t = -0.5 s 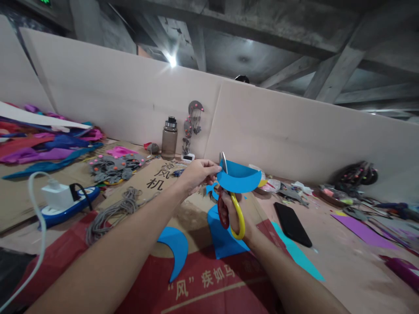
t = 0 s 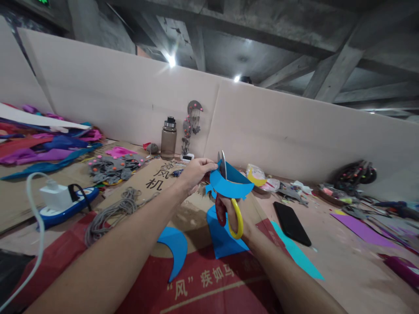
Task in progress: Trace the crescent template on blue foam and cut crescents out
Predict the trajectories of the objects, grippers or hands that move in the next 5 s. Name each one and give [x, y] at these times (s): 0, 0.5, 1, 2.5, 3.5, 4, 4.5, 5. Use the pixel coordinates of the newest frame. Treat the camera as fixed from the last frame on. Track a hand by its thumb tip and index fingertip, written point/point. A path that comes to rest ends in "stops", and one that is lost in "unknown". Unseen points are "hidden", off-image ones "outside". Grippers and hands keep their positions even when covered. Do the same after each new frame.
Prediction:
blue foam crescent: [230, 188] [230, 188] [232, 189] [207, 186] [200, 184] [198, 183] [187, 180] [186, 181]
left hand: [220, 166]/[215, 169] [221, 168]/[217, 170] [224, 168]/[216, 171] [218, 163]/[214, 166] [217, 162]/[212, 166] [218, 161]/[212, 163] [208, 165]/[206, 166] [208, 166]/[207, 167]
right hand: [216, 193]/[225, 207] [217, 191]/[225, 206] [216, 189]/[226, 206] [219, 190]/[219, 193] [218, 191]/[217, 192] [218, 189]/[217, 193] [214, 192]/[215, 195] [215, 193]/[215, 195]

